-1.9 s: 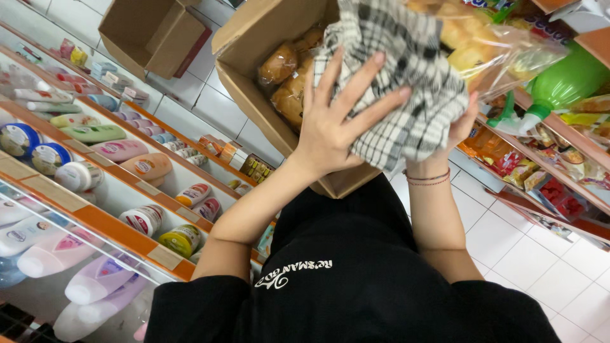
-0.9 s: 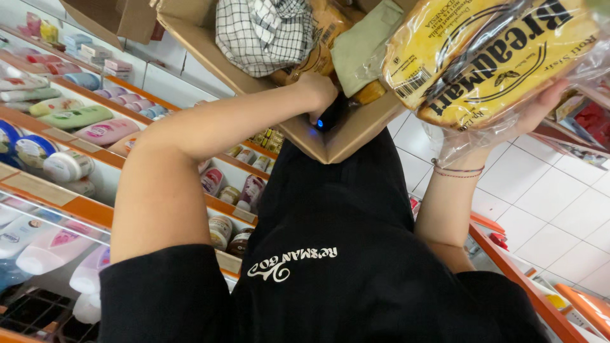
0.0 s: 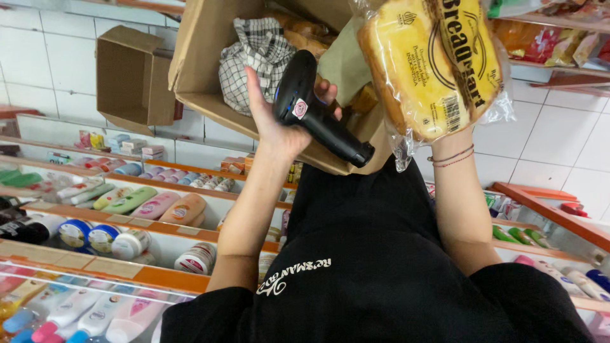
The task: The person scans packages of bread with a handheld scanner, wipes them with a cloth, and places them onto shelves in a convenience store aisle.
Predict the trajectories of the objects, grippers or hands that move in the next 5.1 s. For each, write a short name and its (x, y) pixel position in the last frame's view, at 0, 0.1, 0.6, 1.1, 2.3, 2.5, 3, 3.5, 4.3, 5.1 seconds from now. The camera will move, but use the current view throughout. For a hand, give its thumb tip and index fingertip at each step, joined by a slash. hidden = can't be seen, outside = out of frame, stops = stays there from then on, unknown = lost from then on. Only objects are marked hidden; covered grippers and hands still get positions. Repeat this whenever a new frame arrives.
yellow-label BreadMart Roti Sisir bread pack: (434, 65) (438, 66) (492, 63) (585, 66) outside outside hidden hidden hidden hidden
black handheld barcode scanner: (315, 105) (322, 103) (411, 106) outside outside outside hidden hidden hidden hidden
left hand: (245, 73)/(309, 75) (255, 73)/(322, 75) (406, 158)/(369, 58) (587, 213)/outside outside outside outside unknown
right hand: (489, 50)/(449, 20) (489, 56)/(449, 28) (591, 40)/(543, 10) outside outside outside unknown

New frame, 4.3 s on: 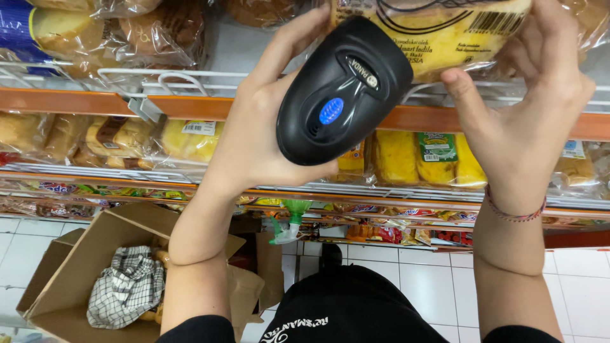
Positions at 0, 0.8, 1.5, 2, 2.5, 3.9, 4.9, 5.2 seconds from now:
yellow-label BreadMart Roti Sisir bread pack: (429, 24) (427, 23) (408, 47) hidden hidden hidden hidden hidden
black handheld barcode scanner: (343, 92) (328, 91) (284, 160) (142, 287) (124, 310) (123, 280) (157, 263) (164, 269)
BreadMart Roti Kasur bread pack: (171, 288) (171, 288) (171, 288) (172, 286) (173, 284) (122, 264) (212, 227) (217, 234)
pale green cloth: (200, 273) (200, 273) (200, 273) (200, 273) (200, 273) (200, 273) (200, 273) (172, 257)
left hand: (340, 157)/(344, 63) (320, 158)/(325, 83) (302, 210)/(276, 139) (162, 313)/(145, 291) (140, 311)/(133, 307) (143, 280)/(130, 281) (171, 262)/(176, 263) (168, 258)/(167, 256)
right hand: (455, 84)/(520, 28) (466, 83)/(498, 62) (448, 112)/(483, 99) (212, 249)/(213, 238) (165, 274)/(162, 251) (138, 272)/(135, 251) (225, 244)/(238, 212) (231, 253)/(241, 221)

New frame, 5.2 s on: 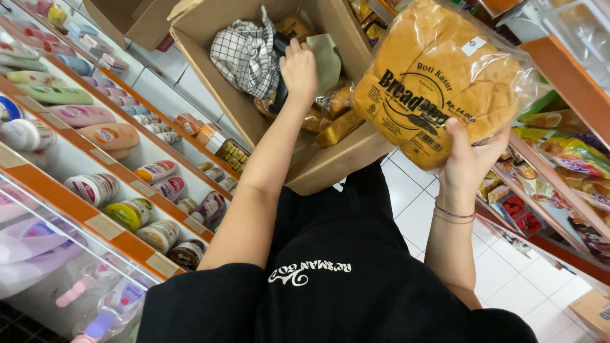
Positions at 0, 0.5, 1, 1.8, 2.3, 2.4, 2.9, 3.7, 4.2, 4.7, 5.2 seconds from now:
BreadMart Roti Kasur bread pack: (443, 84) (449, 101) (476, 122) outside (542, 174) (515, 160) (501, 169) (447, 110) (465, 77) (456, 106) (491, 137)
pale green cloth: (325, 62) (395, 73) (402, 64) (406, 145) (361, 125) (367, 129) (480, 159) (403, 39) (343, 144) (424, 66) (344, 107)
left hand: (304, 56)/(303, 53) (387, 109)/(380, 44) (449, 120)/(443, 65) (425, 189)/(454, 155) (442, 200)/(437, 155) (449, 201)/(445, 168) (518, 232)/(533, 189) (377, 44)/outside (341, 157)/(344, 154) (407, 105)/(454, 76) (350, 97)/(351, 87)
right hand: (452, 121)/(495, 92) (441, 144)/(466, 107) (448, 145)/(481, 111) outside (527, 192)/(582, 146) (490, 209)/(580, 164) (513, 211)/(505, 133) (488, 152)/(473, 97) (535, 140)/(523, 86) (493, 166)/(499, 121) (536, 234)/(540, 171)

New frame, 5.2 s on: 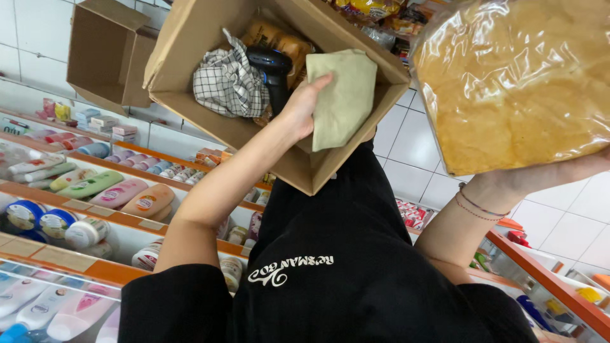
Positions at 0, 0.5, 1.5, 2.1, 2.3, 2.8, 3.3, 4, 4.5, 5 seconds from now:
black and white checkered cloth: (230, 81) (230, 81) (224, 47) (282, 84) (399, 111) (424, 106) (328, 175) (276, 111) (286, 102) (201, 56)
BreadMart Roti Kasur bread pack: (519, 81) (451, 70) (351, 70) (366, 78) (356, 30) (391, 17) (384, 61) (336, 38) (319, 20) (300, 92)
pale green cloth: (341, 97) (289, 99) stops
left hand: (343, 83)/(341, 70) (300, 79)/(281, 58) (221, 96)/(214, 39) (341, 116)/(317, 54) (400, 149)/(428, 128) (400, 164)/(426, 136) (332, 168)/(326, 103) (370, 198)/(343, 120) (319, 173)/(317, 114) outside
right hand: outside/(595, 84) (536, 117)/(514, 60) (411, 89)/(389, 49) (414, 94)/(382, 54) (457, 75)/(417, 41) (461, 66)/(456, 22) (478, 84)/(426, 26) (371, 138)/(344, 71) (362, 115)/(336, 66) (352, 146)/(344, 80)

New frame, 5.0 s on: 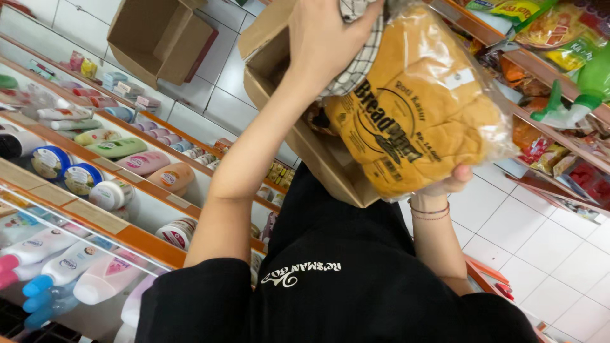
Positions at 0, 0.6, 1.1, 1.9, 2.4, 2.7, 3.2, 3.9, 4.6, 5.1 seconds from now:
black and white checkered cloth: (355, 48) (293, 99) (313, 116) (346, 99) stops
black handheld barcode scanner: (396, 103) (396, 103) (374, 65) hidden (524, 199) outside outside hidden hidden hidden
BreadMart Roti Kasur bread pack: (415, 105) (489, 92) (485, 86) (473, 84) (518, 112) (576, 148) outside outside outside hidden
left hand: (381, 0)/outside (346, 103)/(318, 85) (348, 88)/(326, 76) (363, 66)/(349, 41) (440, 245)/(453, 205) (470, 274)/(491, 228) (552, 250)/(562, 231) outside outside outside
right hand: (469, 166)/(458, 103) (546, 153)/(533, 101) (556, 133)/(531, 90) (547, 115)/(521, 71) (586, 164)/(572, 113) outside outside outside outside outside

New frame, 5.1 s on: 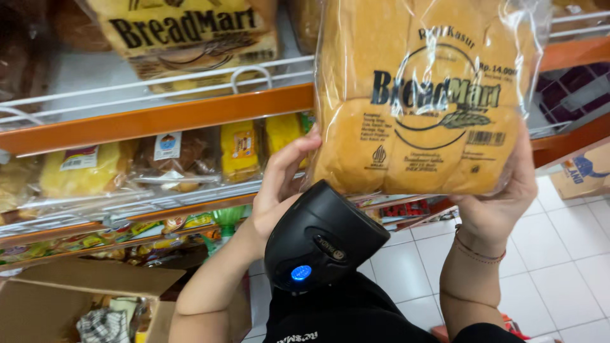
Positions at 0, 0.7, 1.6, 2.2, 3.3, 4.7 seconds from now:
black handheld barcode scanner: (324, 238) (429, 92) (420, 57) (421, 43) outside (83, 337)
BreadMart Roti Kasur bread pack: (424, 95) (527, 1) outside outside hidden hidden
left hand: (320, 191)/(314, 140) (445, 90)/(437, 54) (422, 94)/(415, 36) (420, 87)/(408, 27) outside (93, 332)/(96, 327)
right hand: (451, 188)/(513, 114) (603, 26)/(600, 1) (511, 6)/outside (512, 25)/(505, 32) (154, 289)/(155, 288) (112, 307)/(128, 293)

